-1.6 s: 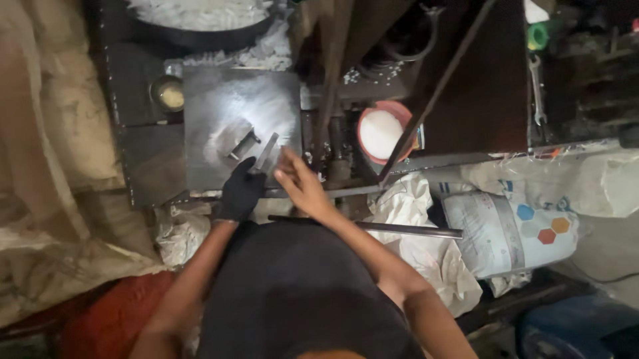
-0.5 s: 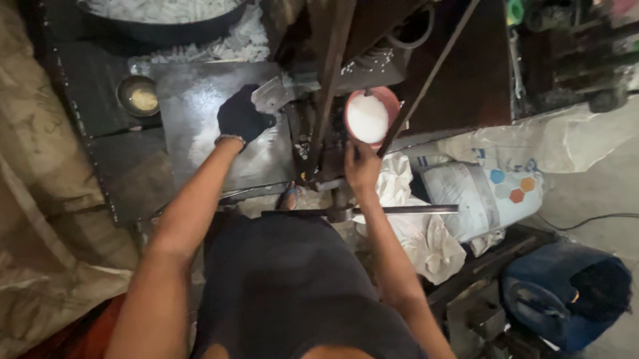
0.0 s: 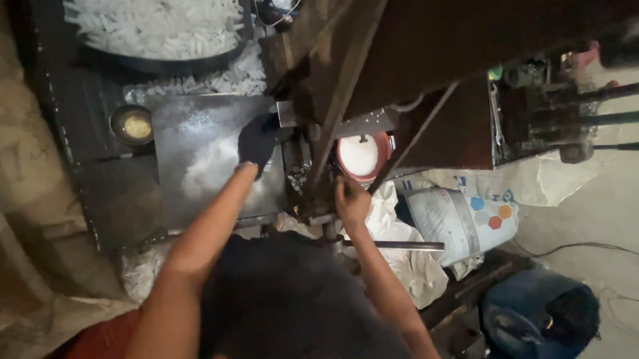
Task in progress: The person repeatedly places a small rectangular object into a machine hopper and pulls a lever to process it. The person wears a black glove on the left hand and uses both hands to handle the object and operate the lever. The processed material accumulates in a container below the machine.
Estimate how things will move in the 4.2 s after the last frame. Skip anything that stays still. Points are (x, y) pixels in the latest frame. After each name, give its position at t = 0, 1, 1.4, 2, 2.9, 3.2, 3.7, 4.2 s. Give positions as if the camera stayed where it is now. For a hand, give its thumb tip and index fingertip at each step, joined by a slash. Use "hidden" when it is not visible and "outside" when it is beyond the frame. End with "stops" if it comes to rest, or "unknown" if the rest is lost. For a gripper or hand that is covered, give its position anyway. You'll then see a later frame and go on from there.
metal mold block with pins: (287, 114) (290, 129) (291, 135) stops
steel vise crossbar handle: (337, 242) (337, 246) (309, 238) (316, 243) stops
black-handled control lever: hidden hidden hidden hidden (618, 140) (618, 140) (613, 102) (598, 99)
left hand: (291, 130)/(277, 113) (236, 170)/(241, 168) (215, 237)/(219, 223) (234, 247)/(226, 244) (275, 232)/(272, 218) (289, 178)/(289, 175) (283, 176)/(286, 173) (284, 174)/(289, 177)
right hand: (340, 178)/(342, 177) (351, 233)/(355, 228) (310, 230)/(308, 216) (432, 218)/(421, 214) (396, 192)/(397, 200) (439, 184)/(436, 181) (614, 58)/(607, 67) (594, 70)/(595, 72)

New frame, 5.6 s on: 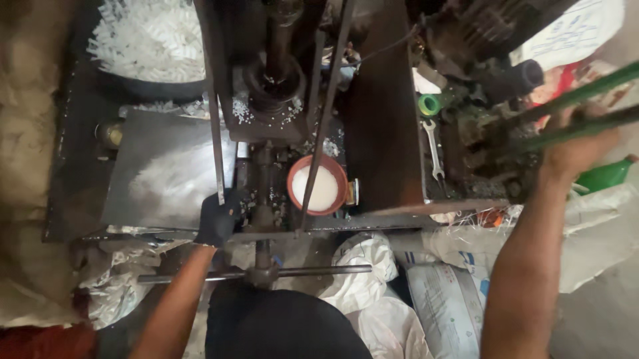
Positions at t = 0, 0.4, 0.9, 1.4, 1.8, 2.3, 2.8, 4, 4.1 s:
steel vise crossbar handle: (262, 274) (262, 274) (260, 267) (263, 273) (268, 283) (275, 280) (271, 282) (280, 286) (280, 286)
black-handled control lever: (577, 148) (585, 209) (582, 208) (559, 183) stops
left hand: (236, 193)/(244, 199) (235, 186)/(242, 187) (201, 253)/(204, 236) (192, 281)/(177, 260) (189, 288)/(187, 284) (206, 279)/(203, 273) (165, 211)/(169, 199) (263, 156)/(256, 130) (253, 158)/(248, 132)
right hand: (571, 105)/(564, 122) (578, 178)/(571, 186) (585, 176)/(581, 178) (374, 250)/(369, 256) (386, 258)/(376, 268) (401, 280)/(381, 293) (139, 280)/(144, 281) (288, 148)/(284, 146) (276, 151)/(272, 152)

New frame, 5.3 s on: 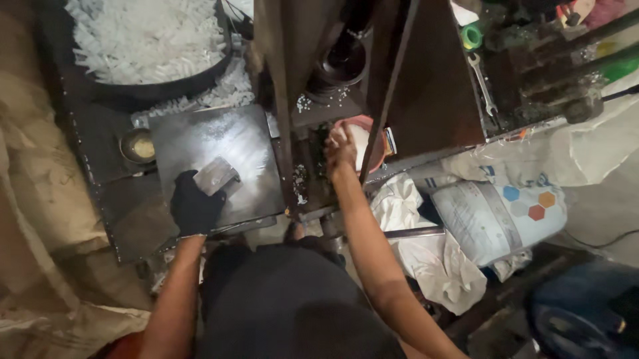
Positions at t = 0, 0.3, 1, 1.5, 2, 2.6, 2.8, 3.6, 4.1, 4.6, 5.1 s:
metal mold block with pins: (216, 177) (216, 174) (211, 175) (209, 174) (209, 174) (232, 164) (216, 170) (235, 188) (249, 177) (219, 179) (216, 178)
flat metal mold plate: hidden hidden (226, 185) (237, 197) (260, 143) (272, 125) (272, 125) (272, 125) (272, 125) hidden hidden
left hand: (223, 192)/(195, 172) (224, 189)/(197, 169) (190, 205)/(195, 203) (235, 228)/(223, 201) (269, 154)/(258, 134) (258, 132)/(253, 129) (226, 178)/(224, 153) (235, 176)/(245, 161) (251, 185)/(250, 155) (228, 190)/(209, 144) (200, 159)/(205, 155)
right hand: (339, 125)/(344, 112) (362, 114)/(356, 120) (204, 196)/(236, 152) (228, 215)/(249, 171) (317, 178)/(319, 174) (319, 181)/(321, 178) (321, 179)/(323, 176) (322, 178)/(324, 174) (318, 179)/(320, 175) (296, 199)/(298, 193) (221, 176)/(221, 179)

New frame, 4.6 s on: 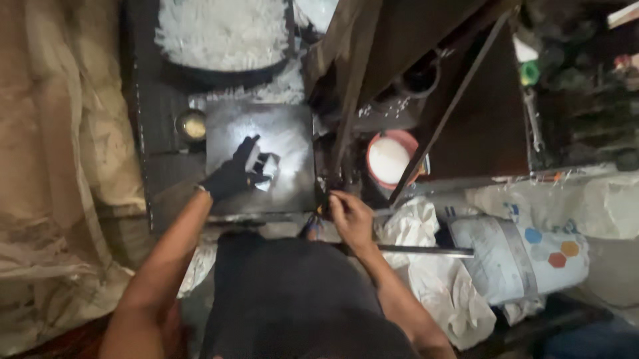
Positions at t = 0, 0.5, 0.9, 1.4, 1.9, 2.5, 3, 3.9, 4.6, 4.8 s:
metal mold block with pins: (264, 168) (259, 166) (264, 166) (254, 167) (259, 168) (260, 168) (260, 168) (260, 164) (316, 128) (318, 123)
flat metal mold plate: hidden hidden hidden hidden hidden hidden (318, 149) (330, 125) (330, 125) hidden
translucent molded plastic piece: hidden hidden (272, 182) (280, 114) hidden hidden hidden hidden hidden hidden
left hand: (268, 180)/(258, 135) (248, 147)/(251, 144) (251, 151)/(253, 146) (248, 184)/(234, 157) (262, 178)/(250, 164) (310, 175)/(307, 159) (318, 147)/(312, 137) (266, 179)/(250, 155) (325, 143)/(313, 108) (330, 136)/(313, 113)
right hand: (332, 199)/(334, 194) (263, 166)/(262, 169) (276, 180)/(272, 183) (287, 135)/(282, 129) (268, 156)/(255, 146) (357, 183)/(359, 182) (349, 187)/(351, 185) (264, 171)/(281, 152) (369, 184)/(372, 180) (370, 186)/(374, 183)

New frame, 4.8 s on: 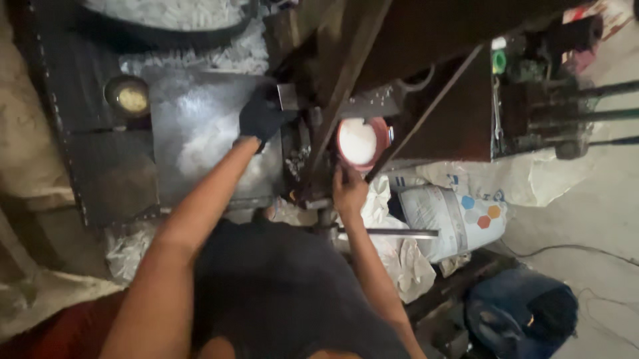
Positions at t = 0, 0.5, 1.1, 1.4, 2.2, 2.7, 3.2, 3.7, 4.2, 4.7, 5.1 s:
metal mold block with pins: (288, 98) (307, 99) (298, 105) (292, 109) stops
steel vise crossbar handle: (327, 231) (327, 231) (330, 231) (303, 223) (312, 231) (312, 227) (321, 226) stops
black-handled control lever: (617, 142) (617, 142) (617, 142) (617, 142) (617, 142) (617, 142) (617, 142) (617, 142) (612, 104) (616, 108) (612, 105)
left hand: (299, 112)/(277, 84) (308, 111)/(301, 94) (237, 152)/(240, 144) (203, 208)/(195, 195) (215, 226)/(210, 222) (211, 249)/(205, 249) (242, 214)/(242, 199) (284, 149)/(284, 152) (283, 153)/(287, 153) (287, 154)/(291, 156) (288, 154)/(292, 159)
right hand: (340, 166)/(343, 162) (341, 175)/(342, 172) (348, 216)/(353, 213) (308, 212)/(310, 212) (421, 203)/(413, 202) (413, 197)/(408, 201) (395, 185)/(392, 186) (607, 140)/(623, 137) (603, 65)/(604, 69) (614, 71)/(612, 69) (618, 70)/(609, 71)

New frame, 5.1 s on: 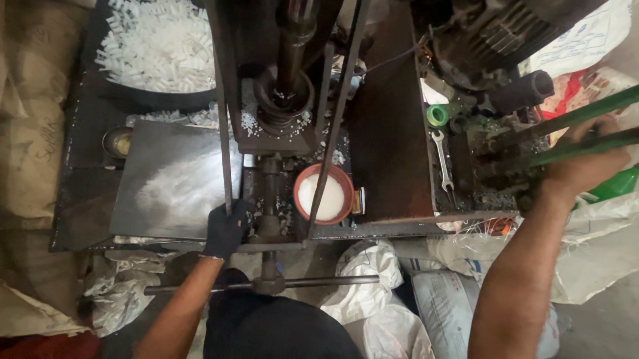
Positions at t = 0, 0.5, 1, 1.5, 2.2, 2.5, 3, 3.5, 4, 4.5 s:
black-handled control lever: (587, 160) (590, 163) (593, 154) (594, 222) (577, 197) stops
left hand: (245, 203)/(251, 210) (242, 203)/(245, 218) (245, 202)/(251, 210) (241, 197)/(244, 198) (196, 290)/(190, 278) (186, 293)/(185, 291) (214, 295)/(208, 294) (212, 288)/(225, 284) (178, 222)/(186, 225) (256, 177)/(252, 160)
right hand: (592, 125)/(584, 127) (595, 131)/(585, 146) (567, 117)/(568, 135) (595, 189)/(583, 208) (395, 261)/(378, 263) (388, 263)/(381, 274) (415, 279)/(397, 289) (136, 325)/(131, 316) (182, 259)/(178, 266) (296, 163)/(292, 157)

